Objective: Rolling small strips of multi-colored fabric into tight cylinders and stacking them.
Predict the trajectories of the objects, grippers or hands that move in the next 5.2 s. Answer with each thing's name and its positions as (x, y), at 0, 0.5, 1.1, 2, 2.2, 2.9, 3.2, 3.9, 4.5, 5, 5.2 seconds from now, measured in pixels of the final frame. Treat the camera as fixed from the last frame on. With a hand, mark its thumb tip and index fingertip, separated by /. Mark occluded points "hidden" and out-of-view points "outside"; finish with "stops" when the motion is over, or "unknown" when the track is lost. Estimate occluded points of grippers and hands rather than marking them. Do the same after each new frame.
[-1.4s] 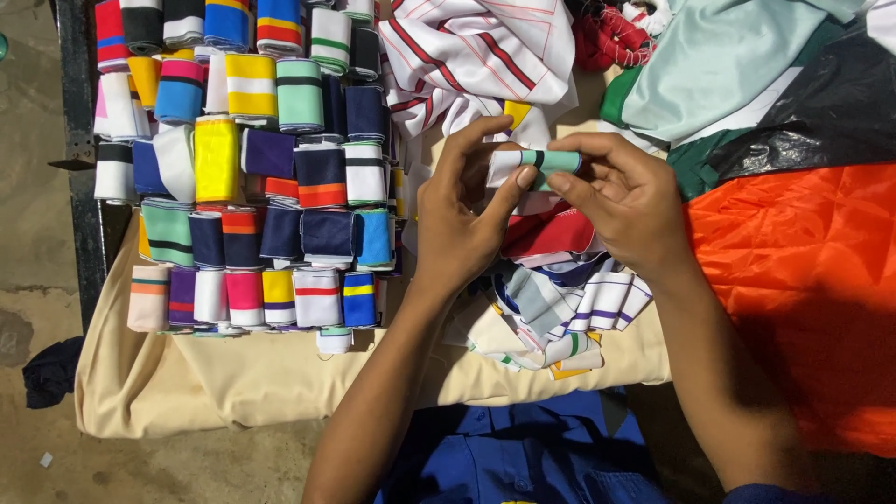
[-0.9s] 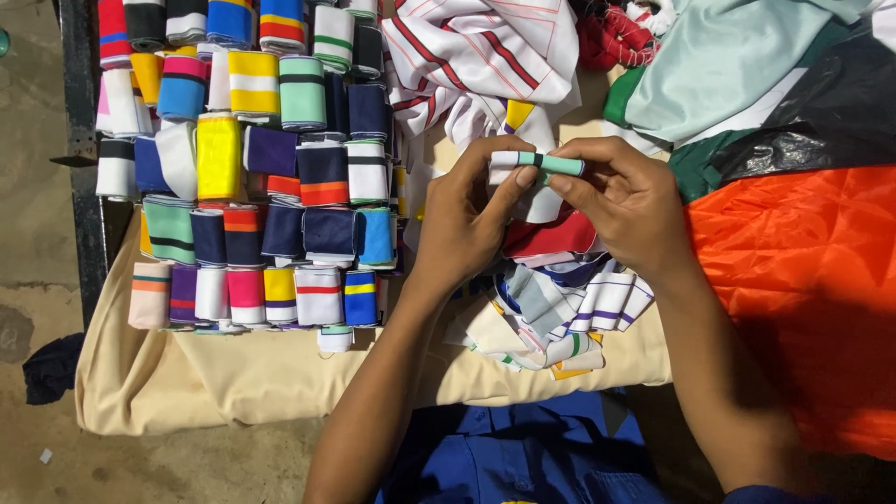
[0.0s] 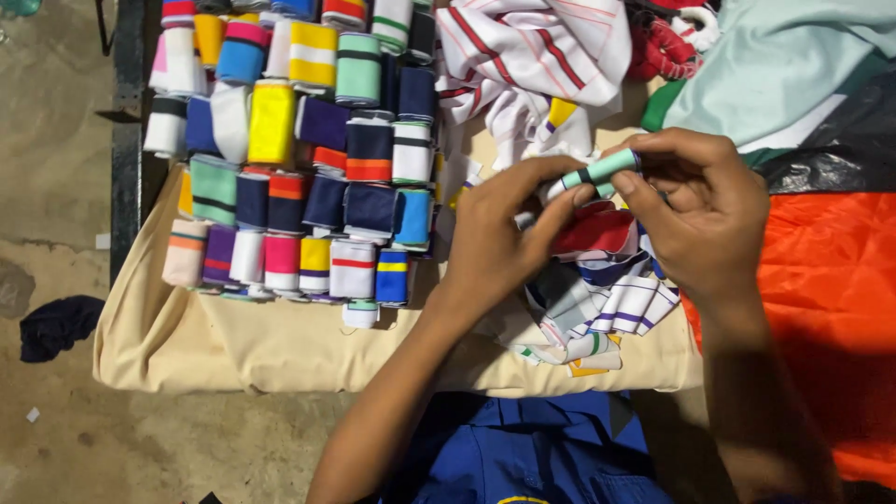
mint and white fabric roll with black stripes: (591, 174) (371, 230) (201, 253) (215, 247) stops
white fabric strip with green stripe: (571, 346) (571, 346) (571, 346) (571, 346) (571, 346) (571, 346) (571, 346) (607, 214) (664, 209) (611, 234) (630, 213)
bunch of loose multicolored fabric strips: (595, 273) (595, 273) (595, 273) (544, 252) (563, 243) (595, 205) (581, 207) (592, 162) (589, 223) stops
left hand: (584, 192)/(579, 172) (350, 277)/(330, 255) (163, 304)/(146, 294) (469, 331)/(473, 295) (553, 331)/(553, 244) (549, 234)/(542, 168) (526, 326)/(540, 279) (542, 224)/(572, 191) (621, 255)/(630, 208) (602, 258)/(614, 265) (621, 212)/(640, 180)
right hand: (617, 174)/(642, 141) (379, 208)/(367, 180) (196, 227)/(178, 202) (533, 239)/(540, 200) (570, 323)/(576, 228) (637, 211)/(671, 139) (561, 348)/(568, 287) (679, 213)/(648, 183) (737, 206)/(760, 154) (645, 175)/(651, 128) (694, 235)/(636, 235)

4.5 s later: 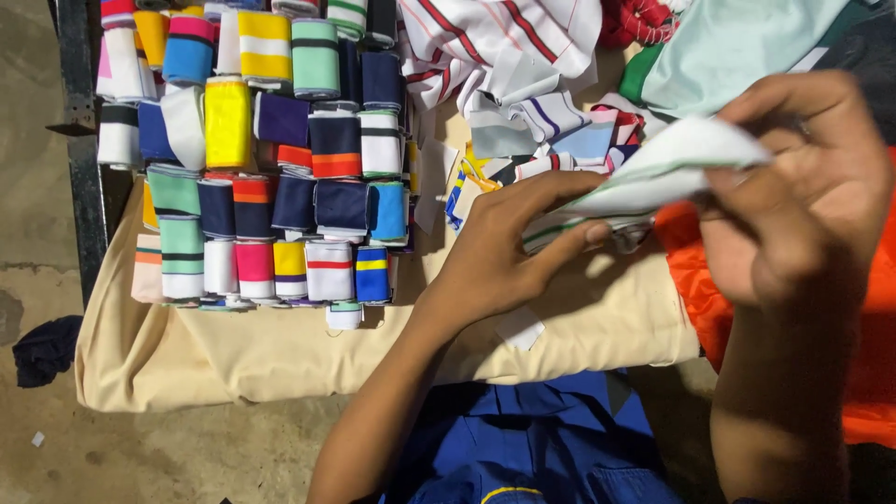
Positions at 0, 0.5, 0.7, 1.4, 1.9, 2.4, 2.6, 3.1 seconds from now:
white fabric strip with green stripe: (644, 179) (593, 209) (608, 186) (574, 144) (572, 157) (567, 162) (564, 160) (562, 155)
left hand: (599, 232)/(606, 181) (577, 237)/(592, 243) (593, 186)/(612, 150) (529, 126)/(524, 90) (563, 135)/(570, 126) (553, 137)/(558, 125) (541, 125)/(554, 121) (549, 148)/(543, 136)
right hand: (715, 170)/(737, 112) (621, 144)/(625, 94) (673, 205)/(616, 208) (612, 136)/(590, 164) (576, 143)/(597, 141) (573, 141)/(587, 134) (580, 137)/(582, 131) (566, 142)/(577, 139)

